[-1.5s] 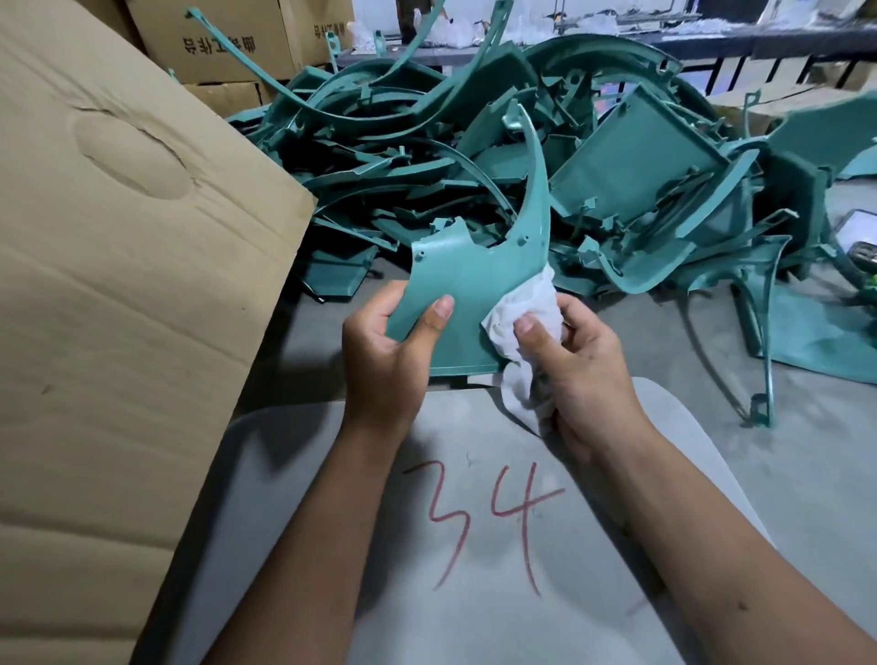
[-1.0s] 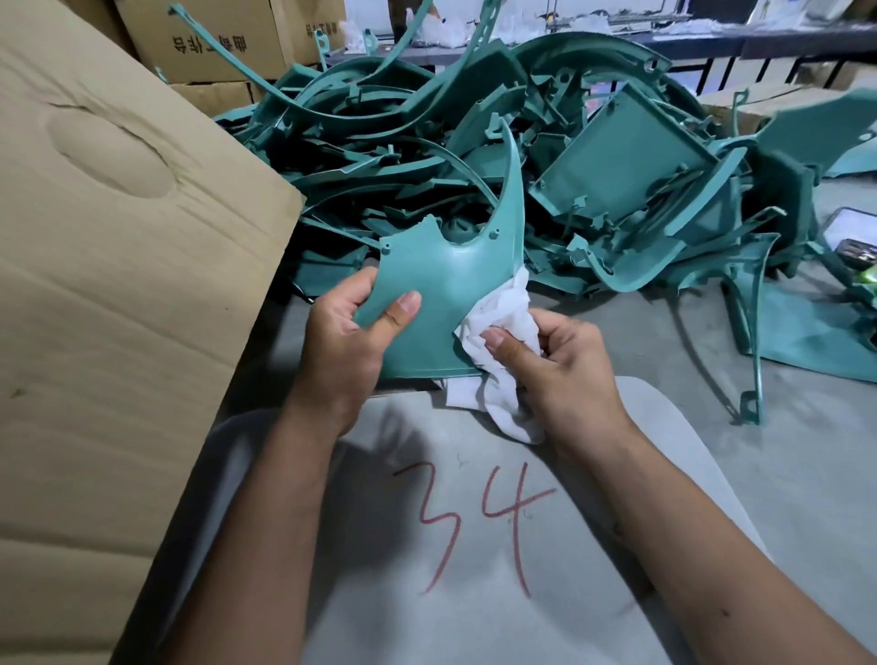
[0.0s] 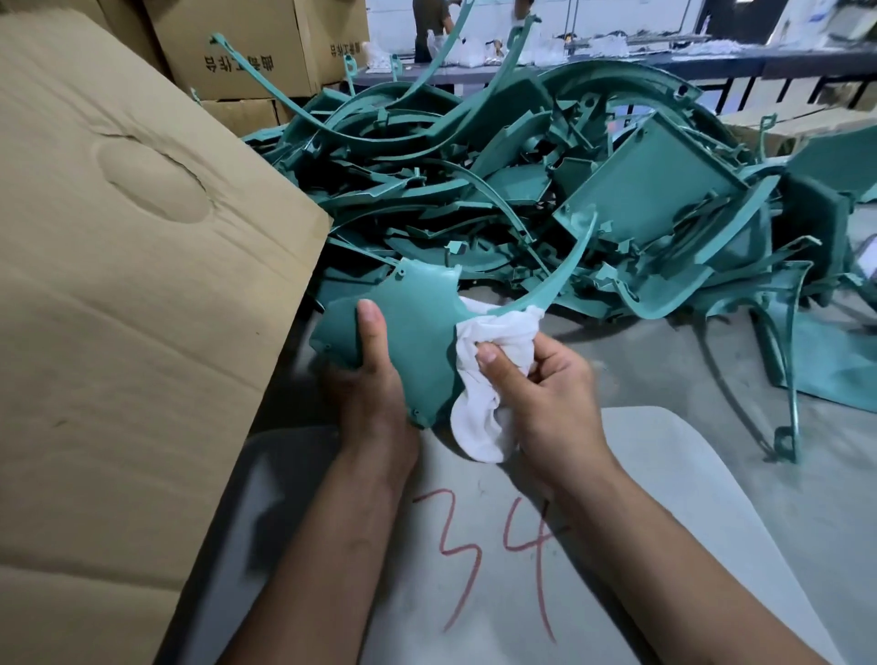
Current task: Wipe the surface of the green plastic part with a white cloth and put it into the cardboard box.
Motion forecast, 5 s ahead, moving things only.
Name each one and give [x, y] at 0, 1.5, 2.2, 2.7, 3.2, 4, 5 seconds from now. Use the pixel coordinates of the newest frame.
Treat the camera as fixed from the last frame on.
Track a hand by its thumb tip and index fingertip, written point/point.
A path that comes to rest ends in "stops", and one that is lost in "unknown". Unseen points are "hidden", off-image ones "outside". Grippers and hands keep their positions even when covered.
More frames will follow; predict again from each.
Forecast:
green plastic part with curved arm: [418, 329] [426, 341] [496, 336] [502, 324] [434, 309] [418, 335] [468, 363]
white cloth: [486, 377] [501, 330] [573, 326] [598, 329] [598, 334] [601, 331] [546, 327]
left hand: [366, 300]/[379, 318] [384, 295]/[406, 327] [391, 306]/[470, 297] [476, 339]/[482, 356] [410, 321]/[415, 319] [401, 344]/[398, 340] [446, 345]/[449, 326]
right hand: [481, 355]/[477, 337] [508, 341]/[487, 318] [568, 312]/[572, 299] [602, 293]/[591, 296] [614, 298]/[598, 312] [629, 285]/[594, 277] [515, 341]/[517, 331]

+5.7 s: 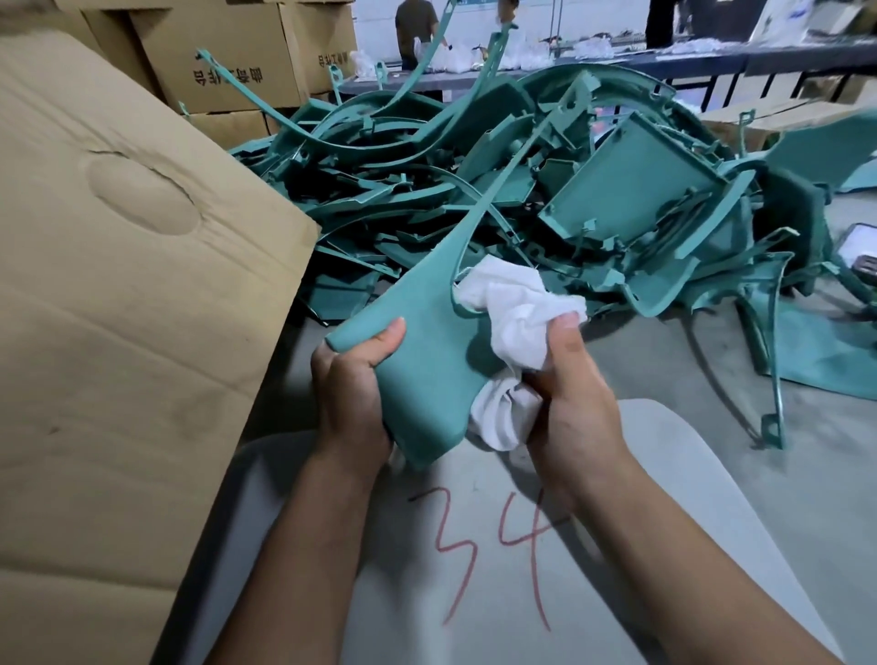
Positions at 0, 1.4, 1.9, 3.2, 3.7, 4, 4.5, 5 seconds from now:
green plastic part with curved arm: [428, 350] [420, 307] [455, 322] [472, 239] outside outside hidden hidden
white cloth: [514, 336] [507, 348] [526, 354] [489, 475] stops
left hand: [406, 329]/[404, 316] [458, 321]/[409, 277] [447, 347]/[461, 291] [443, 235]/[432, 202] [107, 254]/[126, 240] unknown
right hand: [547, 313]/[500, 315] [506, 367]/[500, 375] [543, 332]/[513, 342] [564, 276]/[509, 282] [268, 30]/[243, 71] outside [332, 220]/[350, 246] [502, 192]/[532, 197]

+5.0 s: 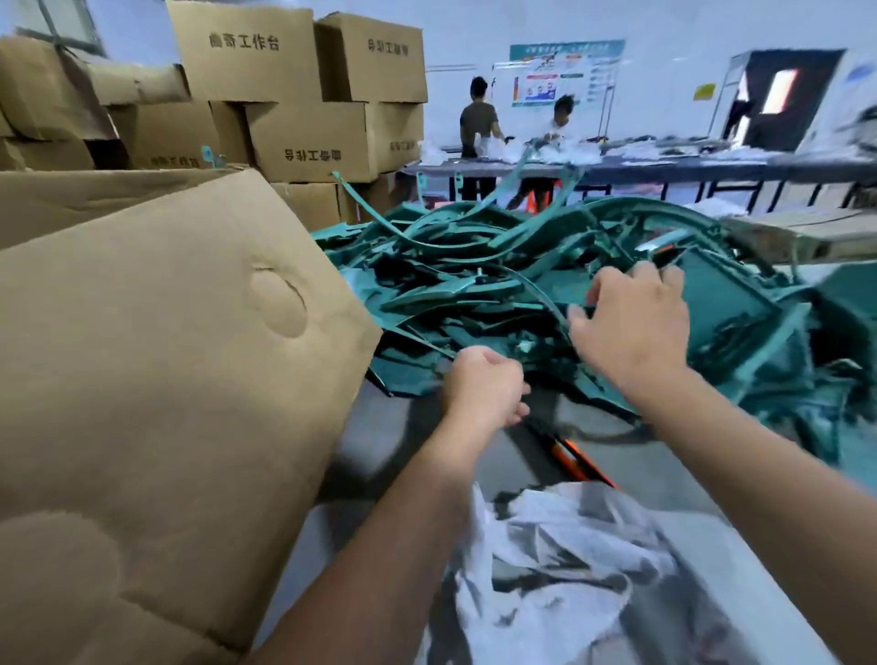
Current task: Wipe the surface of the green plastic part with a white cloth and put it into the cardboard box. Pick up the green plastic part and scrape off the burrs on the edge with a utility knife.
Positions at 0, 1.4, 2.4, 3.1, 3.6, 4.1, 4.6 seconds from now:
green plastic part with curved arm: [713, 302] [598, 284] [516, 388] [484, 383] [491, 417] [506, 408] [502, 405]
orange and black utility knife: [575, 459] [575, 459] [576, 460] [604, 409] [596, 415] [590, 422] [614, 413]
left hand: [506, 367]/[511, 369] [466, 337]/[445, 330] [507, 419]/[494, 404] [488, 424]/[483, 399] [506, 427]/[511, 413] [519, 424]/[514, 398] [511, 412]/[502, 396]
right hand: [572, 304]/[599, 310] [579, 358]/[550, 363] [562, 481]/[604, 477] [592, 432]/[601, 400] [603, 430]/[588, 428] [591, 435]/[585, 448] [608, 422]/[615, 453]

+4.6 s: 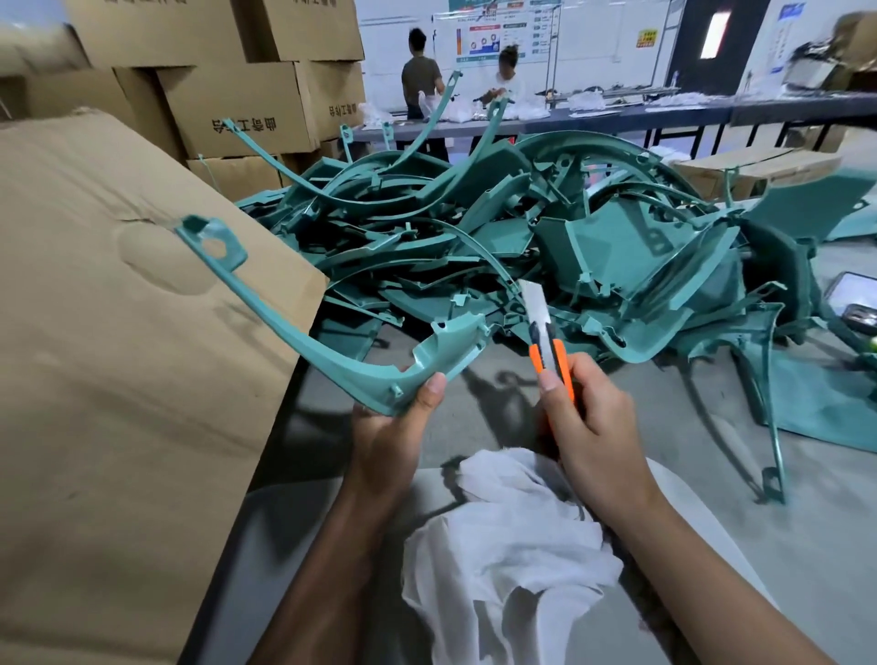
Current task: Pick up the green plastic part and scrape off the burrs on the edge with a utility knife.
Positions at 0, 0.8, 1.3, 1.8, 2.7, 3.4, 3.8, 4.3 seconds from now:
green plastic part with curved arm: [428, 363] [442, 358] [432, 351] [440, 358] [436, 353] [463, 301] [439, 321] [445, 358]
orange and black utility knife: [550, 359] [543, 361] [544, 362] [530, 375] [552, 382] [529, 390] [558, 376] [577, 365]
left hand: [439, 370]/[432, 355] [446, 371]/[439, 344] [436, 365]/[426, 345] [437, 372]/[434, 344] [389, 339]/[411, 347] [423, 303]/[435, 312] [396, 322]/[408, 315] [390, 350]/[404, 341]
right hand: [543, 369]/[551, 400] [536, 371]/[536, 398] [535, 368]/[535, 398] [525, 386]/[532, 415] [536, 381]/[544, 415] [516, 395]/[532, 419] [547, 376]/[559, 406] [568, 366]/[580, 392]

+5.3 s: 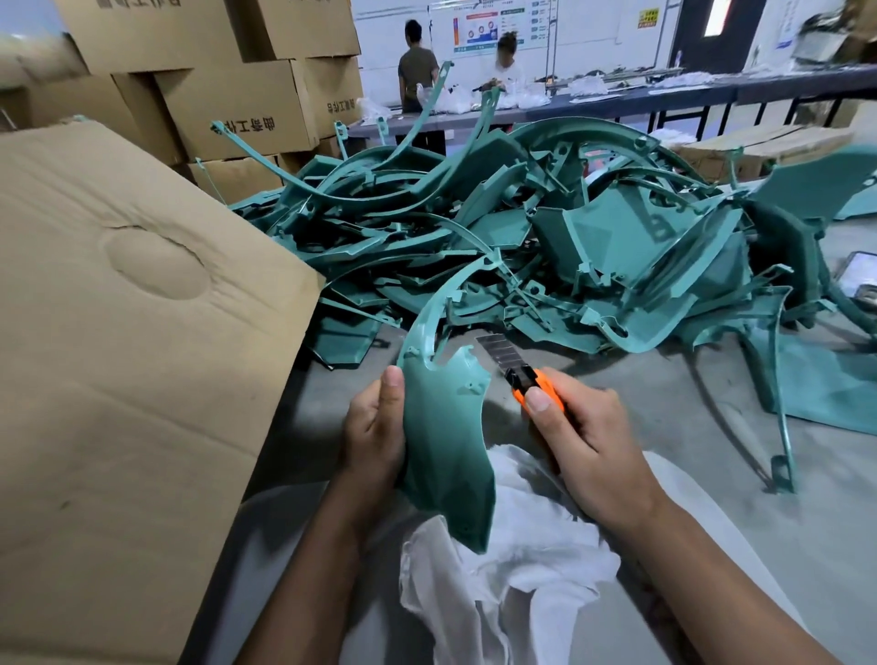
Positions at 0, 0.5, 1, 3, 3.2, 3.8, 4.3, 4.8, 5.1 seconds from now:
green plastic part with curved arm: [445, 432] [435, 438] [432, 444] [410, 416] [429, 396] [443, 406] [437, 384] [443, 382] [442, 396]
orange and black utility knife: [529, 387] [513, 398] [508, 397] [594, 356] [604, 354] [594, 359] [490, 367] [487, 372] [503, 375]
left hand: [396, 364]/[437, 390] [395, 362]/[438, 416] [405, 358]/[438, 415] unknown
right hand: [527, 379]/[527, 420] [508, 394]/[525, 437] [505, 390]/[511, 433] [538, 346]/[543, 351] [543, 343]/[552, 356] [530, 350]/[557, 294] [485, 381]/[490, 405] [487, 386]/[503, 414] [493, 383]/[510, 398]

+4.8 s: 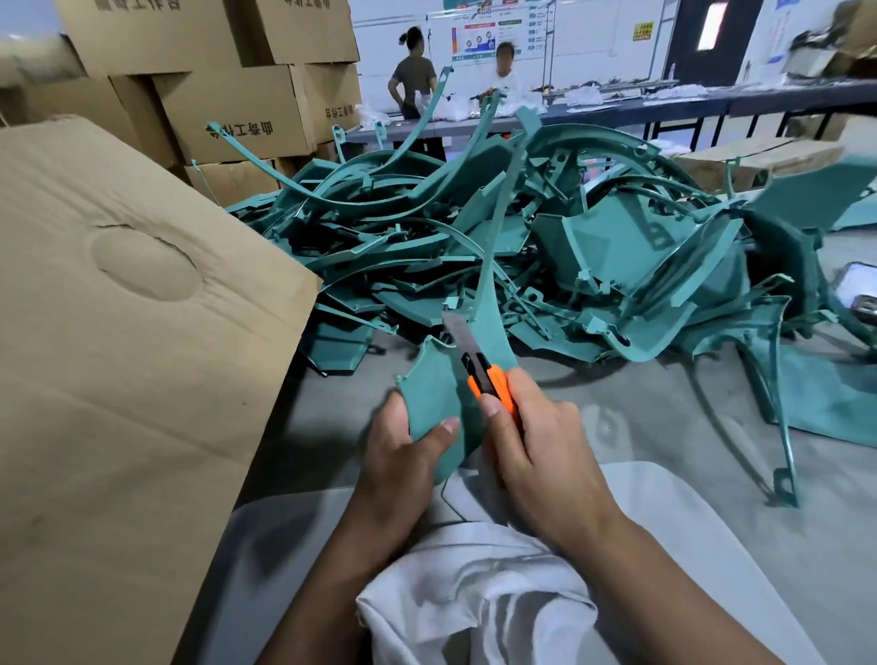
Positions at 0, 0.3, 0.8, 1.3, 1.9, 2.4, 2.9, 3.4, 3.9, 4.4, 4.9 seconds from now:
green plastic part with curved arm: [441, 391] [440, 405] [407, 407] [412, 414] [426, 433] [447, 362] [375, 352] [345, 353] [332, 346] [328, 342] [450, 379]
orange and black utility knife: [486, 381] [502, 385] [522, 377] [538, 367] [544, 393] [605, 363] [516, 376] [595, 353] [589, 354] [599, 351] [567, 383]
left hand: [453, 423]/[444, 389] [426, 411]/[428, 391] [388, 399]/[386, 378] [386, 403]/[386, 388] [410, 407]/[389, 424] [438, 391]/[434, 359] [380, 380]/[360, 348] [349, 375]/[324, 341] [333, 370]/[321, 352] [331, 370]/[314, 333] [412, 390]/[435, 362]
right hand: [486, 395]/[503, 424] [493, 392]/[510, 408] [513, 385]/[527, 400] [533, 375]/[541, 384] [489, 400]/[509, 409] [547, 354]/[567, 392] [503, 378]/[508, 403] [589, 353]/[594, 379] [582, 355]/[585, 387] [595, 346]/[594, 385] [511, 384]/[534, 400]

